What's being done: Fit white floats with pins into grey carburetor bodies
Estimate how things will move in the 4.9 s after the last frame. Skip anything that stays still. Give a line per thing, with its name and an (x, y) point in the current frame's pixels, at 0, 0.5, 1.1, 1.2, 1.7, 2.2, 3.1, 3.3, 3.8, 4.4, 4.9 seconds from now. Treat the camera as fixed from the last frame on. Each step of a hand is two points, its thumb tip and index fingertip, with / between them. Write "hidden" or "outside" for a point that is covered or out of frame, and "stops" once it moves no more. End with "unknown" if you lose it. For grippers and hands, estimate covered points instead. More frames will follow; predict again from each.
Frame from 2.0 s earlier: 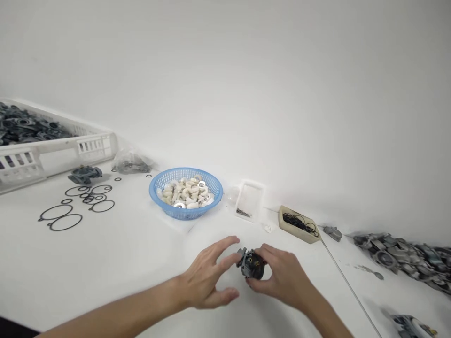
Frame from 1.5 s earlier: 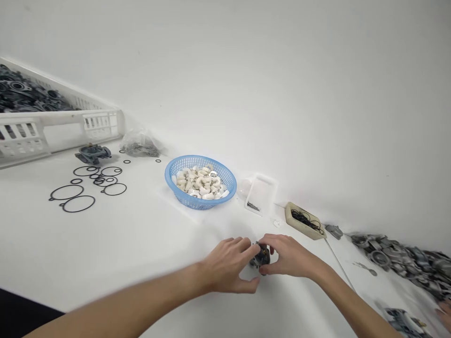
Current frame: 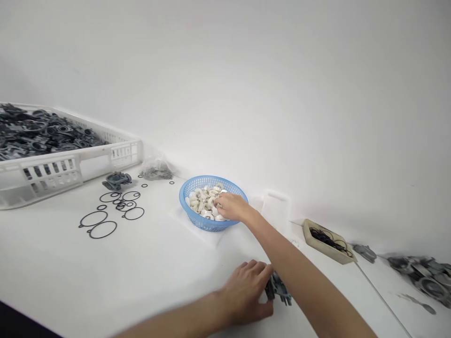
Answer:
grey carburetor body: (278, 286) (279, 285) (281, 283) (282, 284) (290, 285) (287, 284) (285, 283) (284, 282) (285, 285) (280, 284) (279, 286)
white plastic float: hidden hidden (290, 266) (291, 270) (291, 294) (281, 273) (283, 277) (281, 276) (282, 279) stops
right hand: (215, 209)/(215, 205) (194, 203)/(196, 199) (293, 260)/(292, 273) (298, 265)/(299, 280) (294, 285)/(304, 306) (295, 273)/(287, 271) (287, 289)/(277, 269) (287, 290)/(277, 270) (297, 259)/(288, 256) (265, 222)/(267, 220) (262, 223)/(263, 220)

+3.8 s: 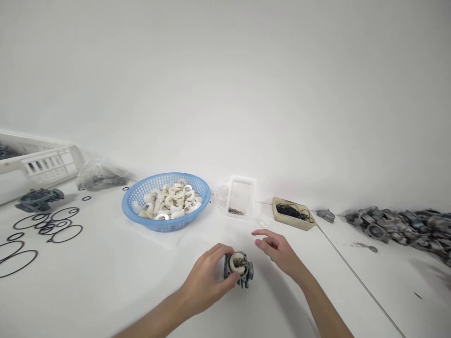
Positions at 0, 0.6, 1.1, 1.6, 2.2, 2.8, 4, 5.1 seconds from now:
right hand: (254, 240)/(250, 238) (233, 210)/(236, 207) (231, 211)/(233, 208) (233, 208)/(234, 206) (239, 206)/(242, 207) (245, 251)/(248, 252) (248, 249)/(242, 253) (248, 269)/(243, 260)

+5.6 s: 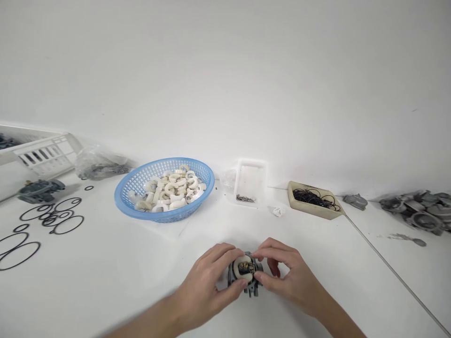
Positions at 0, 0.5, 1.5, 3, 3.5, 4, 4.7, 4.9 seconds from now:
right hand: (258, 274)/(250, 263) (258, 274)/(252, 266) (258, 257)/(261, 266) unknown

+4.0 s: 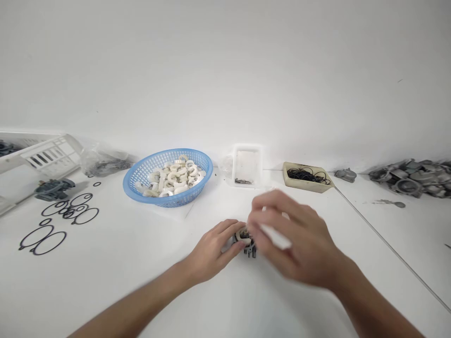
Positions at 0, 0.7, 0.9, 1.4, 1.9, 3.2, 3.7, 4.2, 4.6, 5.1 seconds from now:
right hand: (258, 226)/(251, 235) (255, 219)/(260, 229) (256, 219)/(260, 229) (258, 220)/(263, 229) (257, 221)/(261, 230) (258, 221)/(261, 230) (256, 220)/(260, 230) stops

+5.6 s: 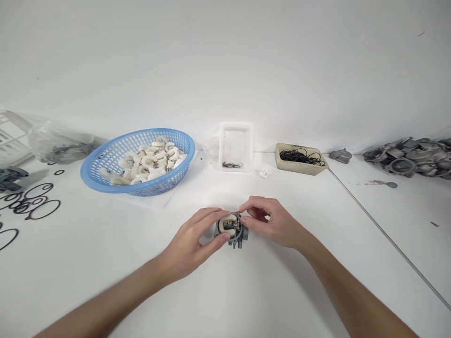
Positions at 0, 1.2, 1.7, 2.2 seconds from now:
right hand: (242, 219)/(240, 218) (244, 220)/(239, 224) (242, 227)/(238, 222) (240, 232)/(239, 222)

